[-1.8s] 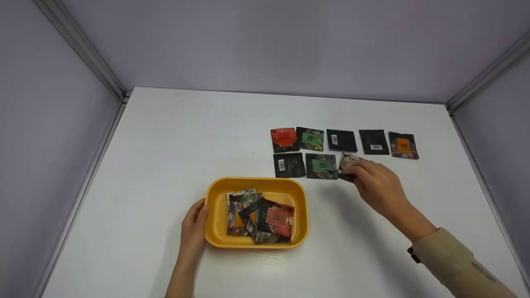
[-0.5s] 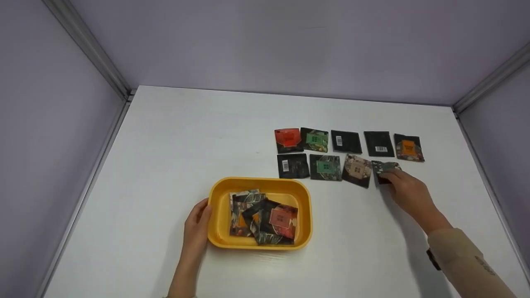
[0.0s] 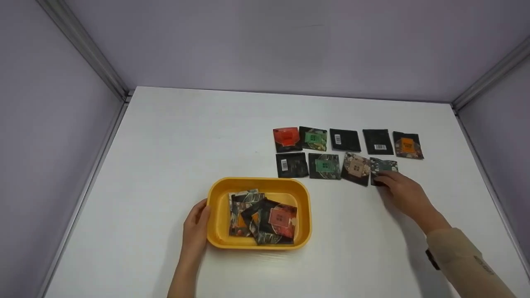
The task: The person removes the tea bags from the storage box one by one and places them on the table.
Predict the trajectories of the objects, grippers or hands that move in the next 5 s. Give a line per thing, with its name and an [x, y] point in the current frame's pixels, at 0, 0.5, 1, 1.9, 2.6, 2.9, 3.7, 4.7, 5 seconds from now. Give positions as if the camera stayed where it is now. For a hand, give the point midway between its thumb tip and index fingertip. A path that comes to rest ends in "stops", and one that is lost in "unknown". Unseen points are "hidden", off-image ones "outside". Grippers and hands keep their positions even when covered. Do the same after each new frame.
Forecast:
pinkish-red tea bag: [278, 219] [278, 219] [278, 219] [278, 219] [278, 219] [278, 219] [287, 232] [305, 201] [336, 185]
right hand: [379, 182] [371, 178] [340, 188] [284, 206] [262, 223] [262, 223] [266, 221] [304, 202] [334, 184]

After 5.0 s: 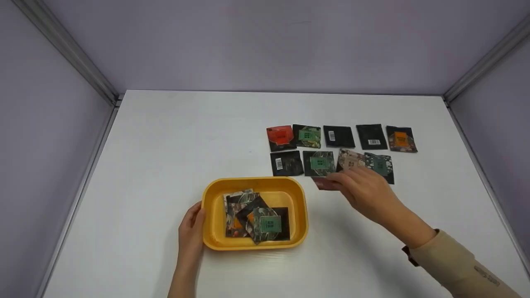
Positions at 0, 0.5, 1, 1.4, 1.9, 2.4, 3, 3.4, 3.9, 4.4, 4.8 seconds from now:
pinkish-red tea bag: [328, 183] [374, 161] [407, 163] [411, 164] [409, 169] stops
right hand: [329, 181] [380, 156] [415, 154] [423, 158] [421, 162] [419, 167] [389, 161] [363, 163] [321, 174] [285, 197] [265, 214]

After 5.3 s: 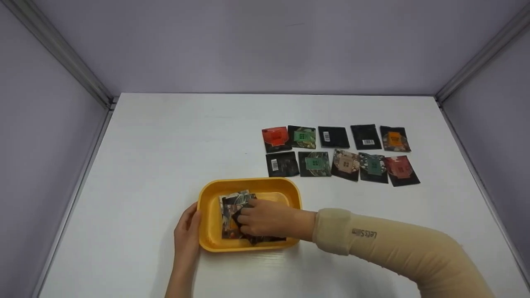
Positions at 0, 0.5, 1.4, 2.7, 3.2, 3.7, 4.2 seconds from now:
green-label tea bag: [263, 238] [265, 237] [268, 235] [315, 175] [325, 176] [315, 189] [314, 193]
right hand: [254, 225] [248, 231] [253, 220] [326, 174] [336, 174] [327, 183] [325, 186]

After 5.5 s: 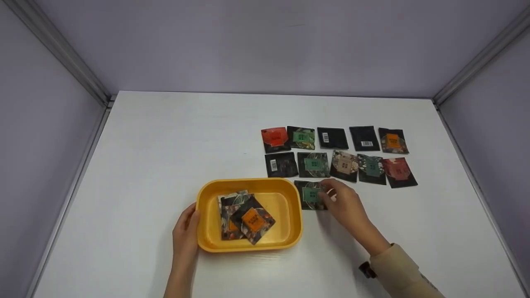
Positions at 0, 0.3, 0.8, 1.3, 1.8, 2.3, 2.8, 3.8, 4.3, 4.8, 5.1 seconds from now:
orange-label tea bag: [253, 219] [253, 219] [253, 219] [253, 219] [253, 219] [253, 219] [251, 232] [240, 222] [252, 218] [275, 212] [298, 202]
right hand: [319, 188] [309, 190] [281, 205] [255, 211] [236, 218] [235, 213] [237, 213] [247, 215] [259, 216] [285, 209] [305, 200]

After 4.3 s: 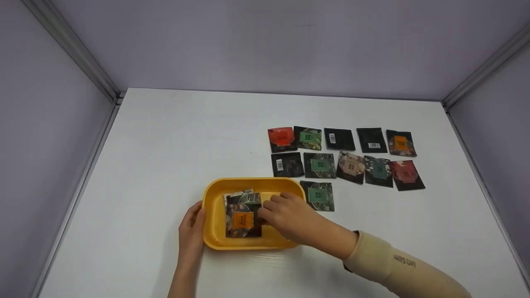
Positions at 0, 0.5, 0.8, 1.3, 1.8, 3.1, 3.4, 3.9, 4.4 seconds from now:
orange-label tea bag: [260, 216] [283, 210] [306, 201] [340, 194] [352, 193] [348, 200] stops
right hand: [264, 215] [291, 208] [311, 200] [344, 186] [356, 182] [356, 188] [353, 189] [342, 190] [320, 192]

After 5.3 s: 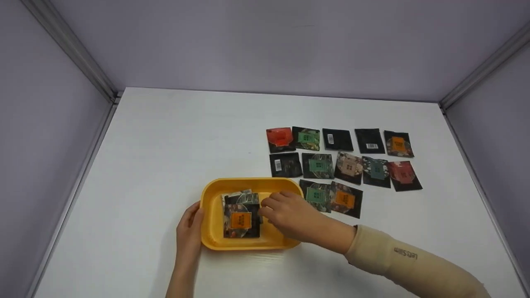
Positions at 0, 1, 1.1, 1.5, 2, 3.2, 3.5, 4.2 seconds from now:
orange-label tea bag: [241, 221] [241, 221] [241, 221] [241, 221] [239, 232] [254, 211] [274, 209] [326, 196]
right hand: [264, 214] [227, 221] [226, 220] [227, 221] [226, 221] [256, 204] [279, 206] [335, 197]

